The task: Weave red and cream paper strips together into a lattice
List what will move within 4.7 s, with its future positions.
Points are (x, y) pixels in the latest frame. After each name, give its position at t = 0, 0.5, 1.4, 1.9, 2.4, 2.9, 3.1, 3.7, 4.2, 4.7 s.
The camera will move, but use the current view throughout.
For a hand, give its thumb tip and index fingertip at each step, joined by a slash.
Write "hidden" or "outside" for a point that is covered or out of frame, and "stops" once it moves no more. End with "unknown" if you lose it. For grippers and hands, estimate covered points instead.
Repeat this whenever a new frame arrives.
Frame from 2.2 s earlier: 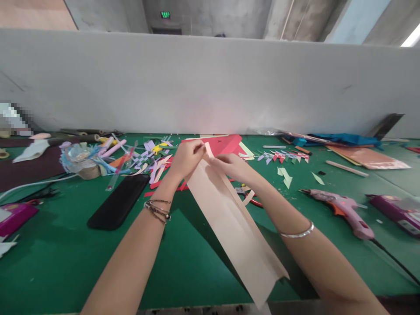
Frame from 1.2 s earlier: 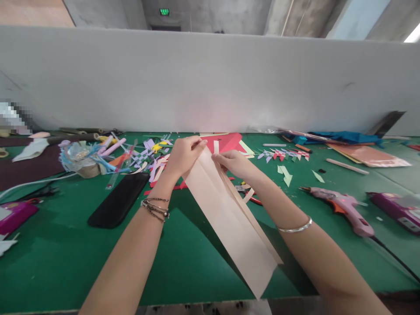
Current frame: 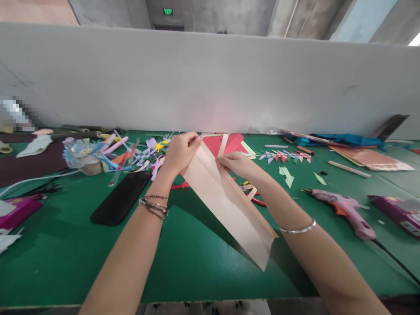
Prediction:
cream paper sheet: (227, 203) (225, 200) (222, 189) (221, 185) (215, 179) (216, 178) (213, 178) (212, 178) (211, 175) (212, 172)
cream paper strip: (222, 147) (227, 145) (232, 150) (229, 145) (229, 151) (222, 151) (229, 149) (221, 154) (232, 150) (234, 151)
left hand: (201, 138)/(195, 149) (198, 136)/(193, 148) (193, 133)/(187, 145) (191, 133)/(186, 144) (185, 130)/(183, 141) (184, 130)/(180, 141) (183, 129)/(179, 141) (181, 128)/(177, 141) (179, 128)/(175, 141) (176, 127)/(172, 141)
right hand: (216, 159)/(224, 170) (211, 162)/(229, 170) (212, 163)/(227, 174) (219, 160)/(237, 166) (214, 162)/(223, 176) (220, 160)/(225, 171) (215, 163)/(228, 169) (219, 158)/(232, 168) (219, 162)/(236, 168) (225, 156)/(237, 166)

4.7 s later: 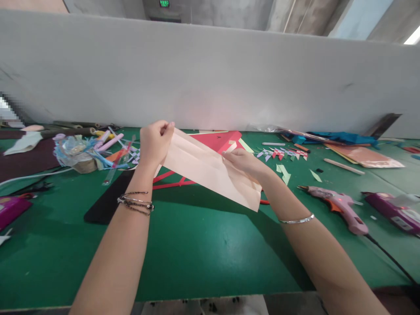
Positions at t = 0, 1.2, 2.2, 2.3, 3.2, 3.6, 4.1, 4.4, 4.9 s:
cream paper sheet: (209, 170) (206, 167) (198, 162) (197, 161) (195, 159) (195, 159) (192, 157) stops
cream paper strip: (231, 148) (227, 153) (229, 152) (231, 150) (237, 150) (233, 150) (235, 147) (236, 147) (241, 145)
left hand: (173, 123)/(168, 138) (162, 122)/(158, 137) (153, 121)/(150, 136) (151, 121)/(149, 135) (147, 120)/(143, 135) (146, 120)/(142, 135) (143, 120)/(140, 135) (140, 121)/(138, 134) (137, 122)/(136, 135)
right hand: (222, 153)/(235, 164) (224, 150)/(235, 162) (223, 152)/(239, 161) (219, 158)/(239, 162) (225, 152)/(244, 161) (229, 152)/(246, 159) (231, 147)/(245, 160) (232, 150)/(245, 160) (237, 146)/(244, 160)

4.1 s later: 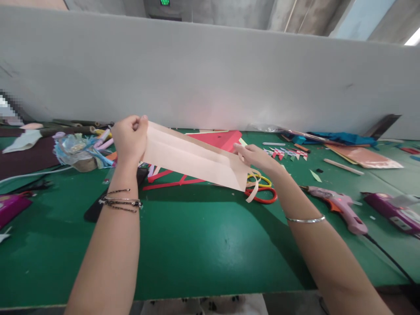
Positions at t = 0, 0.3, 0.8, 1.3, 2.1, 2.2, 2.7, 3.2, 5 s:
cream paper sheet: (194, 157) (193, 157) (192, 156) (188, 155) (189, 151) (187, 151) (186, 152) (187, 151) (196, 143)
cream paper strip: (236, 147) (237, 147) (242, 145) (243, 150) (246, 143) (242, 146) (241, 145) (242, 146) (280, 132)
left hand: (144, 119)/(141, 134) (141, 120)/(139, 133) (139, 120)/(137, 134) (134, 119)/(134, 133) (133, 118)/(133, 132) (132, 118)/(132, 132) (131, 118)/(131, 131) (131, 118)/(132, 130) (187, 143)/(170, 124)
right hand: (232, 146)/(246, 160) (233, 149)/(247, 160) (239, 145)/(245, 160) (233, 157)/(244, 165) (245, 145)/(245, 156) (241, 145)/(244, 157) (239, 148)/(241, 159) (241, 147)/(241, 159) (278, 122)/(273, 146)

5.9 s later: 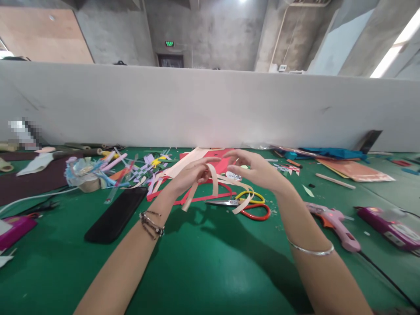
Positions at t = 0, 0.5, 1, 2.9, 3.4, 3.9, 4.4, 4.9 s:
cream paper strip: (206, 171) (210, 176) (217, 177) (212, 178) (179, 216) (207, 220) (201, 219) (203, 214)
left hand: (208, 169)/(219, 164) (215, 166)/(222, 176) (224, 173)/(226, 185) unknown
right hand: (227, 171)/(220, 165) (214, 172)/(212, 175) (221, 161)/(227, 165) (217, 176)/(230, 182) (195, 216)/(204, 221) (210, 215)/(221, 223) (211, 214)/(219, 224) (213, 211)/(223, 223)

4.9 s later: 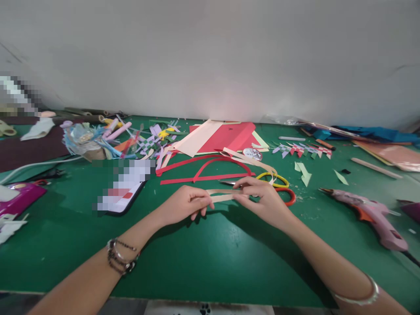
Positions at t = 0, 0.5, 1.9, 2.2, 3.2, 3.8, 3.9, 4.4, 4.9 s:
cream paper strip: (221, 196) (218, 205) (220, 205) (221, 203) (223, 198) (223, 182) (223, 182) (224, 178) (230, 187)
left hand: (213, 201)/(211, 214) (219, 211)/(216, 221) (222, 204)/(220, 209) (220, 203)/(222, 207) (212, 194)/(214, 204) (197, 178)/(200, 183) (197, 178)/(200, 183) (196, 176)/(199, 184) (203, 181)/(204, 167)
right hand: (234, 195)/(245, 208) (224, 213)/(224, 209) (221, 206)/(227, 220) (224, 203)/(225, 217) (227, 204)/(230, 217) (248, 186)/(249, 193) (248, 186)/(250, 194) (250, 178)/(251, 183) (252, 181)/(253, 192)

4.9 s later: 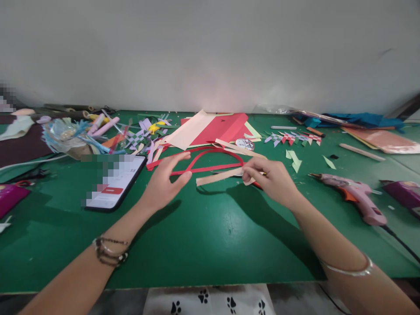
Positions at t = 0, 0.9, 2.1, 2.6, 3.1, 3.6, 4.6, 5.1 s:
cream paper strip: (220, 176) (208, 200) (168, 189) (175, 183) (162, 189) stops
cream paper strip: (257, 155) (257, 155) (257, 155) (256, 146) (237, 177) (224, 192) (234, 176) (223, 186)
left hand: (192, 172)/(194, 158) (198, 207)/(190, 227) (148, 198)/(142, 212) (179, 182)/(178, 174) (234, 166)/(233, 165) (240, 181)/(230, 192) (227, 185)/(220, 197) (224, 190)/(207, 196)
right hand: (242, 169)/(244, 180) (224, 187)/(224, 197) (256, 156)/(259, 156) (253, 146)/(248, 151) (234, 167)/(221, 165) (237, 167)/(222, 163) (244, 163)/(243, 162) (226, 188)/(227, 185)

